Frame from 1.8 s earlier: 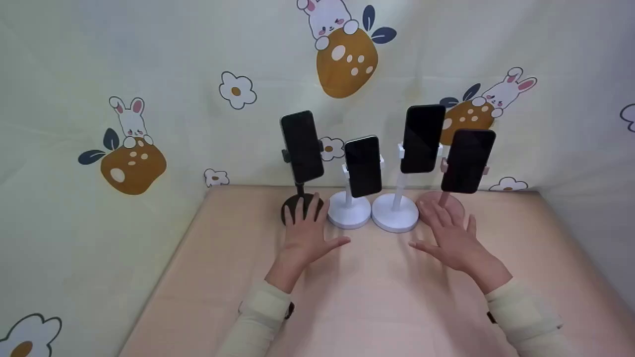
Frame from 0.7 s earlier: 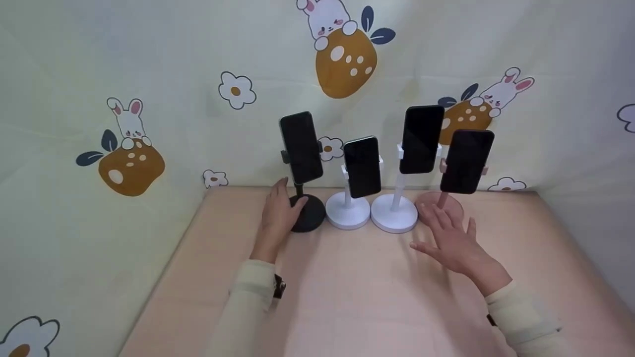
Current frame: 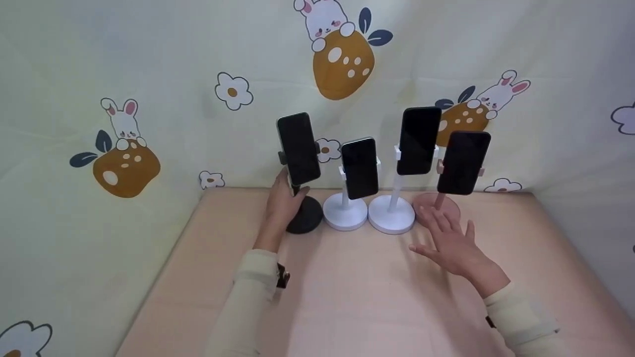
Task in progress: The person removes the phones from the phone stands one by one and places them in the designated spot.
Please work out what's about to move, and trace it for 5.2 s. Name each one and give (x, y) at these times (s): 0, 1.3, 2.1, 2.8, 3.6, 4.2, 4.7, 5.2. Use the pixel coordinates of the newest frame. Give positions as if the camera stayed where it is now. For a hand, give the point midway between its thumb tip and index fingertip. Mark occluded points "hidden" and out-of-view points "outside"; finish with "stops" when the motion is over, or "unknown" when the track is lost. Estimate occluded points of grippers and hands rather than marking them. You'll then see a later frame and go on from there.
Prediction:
black phone stand: (299, 198) (297, 200) (290, 201) (296, 210) (306, 219) (314, 225) stops
black-screened phone with pale green edges: (299, 149) (301, 151) (298, 152) (309, 157) (322, 170) (332, 175) (327, 174) (327, 174)
left hand: (293, 178) (293, 174) (286, 178) (295, 187) (305, 198) (313, 204) stops
right hand: (410, 230) (412, 233) (412, 235) (407, 236) (399, 235) (392, 234) (380, 236) (365, 234)

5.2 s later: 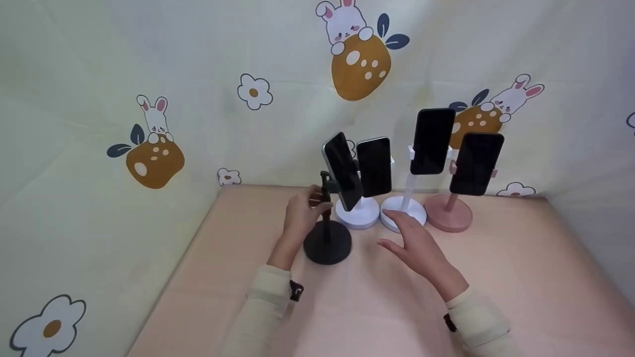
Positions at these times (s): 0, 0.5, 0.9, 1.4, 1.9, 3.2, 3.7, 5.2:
left hand: (325, 201) (325, 201) (324, 202) (325, 203) (325, 202) (328, 184) (333, 188) (331, 195)
right hand: (378, 230) (372, 225) (362, 213) (348, 197) (345, 192) stops

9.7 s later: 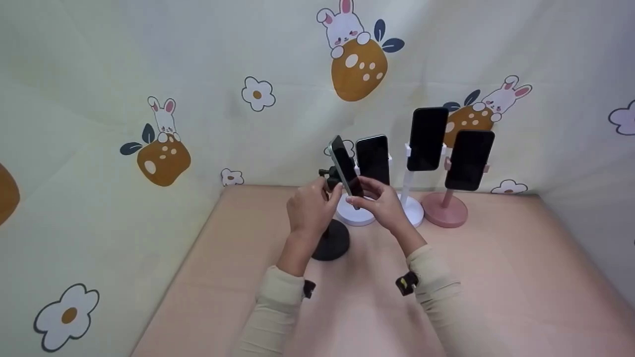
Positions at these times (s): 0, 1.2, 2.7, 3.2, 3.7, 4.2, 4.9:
black-screened phone with pale green edges: hidden (350, 175) (355, 182) (358, 182) (359, 183) (365, 183) (371, 185)

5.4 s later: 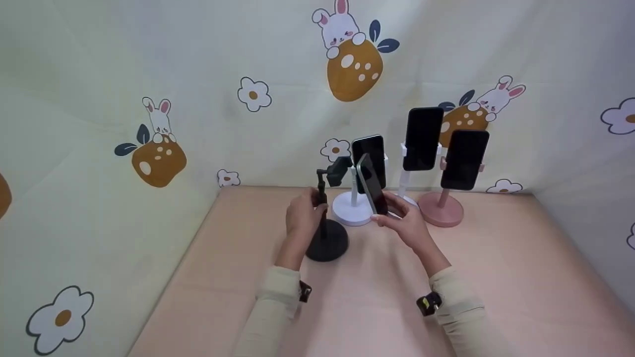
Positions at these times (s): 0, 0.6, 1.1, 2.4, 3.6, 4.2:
black phone stand: (323, 219) (323, 219) (324, 220) (320, 215) (314, 204) (312, 201)
black-screened phone with pale green edges: (372, 186) (377, 188) (382, 190) (389, 192) (396, 193) (398, 194)
left hand: (319, 203) (320, 202) (320, 202) (315, 196) (309, 184) (306, 181)
right hand: (374, 207) (378, 209) (384, 210) (392, 212) (398, 214) (400, 215)

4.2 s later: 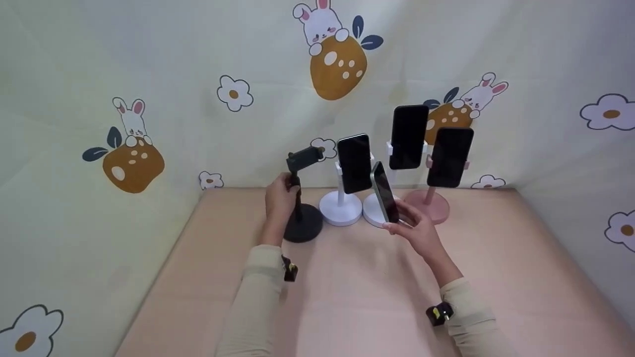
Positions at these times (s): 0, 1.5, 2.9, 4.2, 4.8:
black-screened phone with pale green edges: (385, 193) (393, 200) (403, 203) (415, 206) (415, 208)
left hand: (291, 182) (293, 199) (302, 209) (302, 213) (301, 215)
right hand: (387, 214) (395, 220) (405, 224) (416, 227) (415, 230)

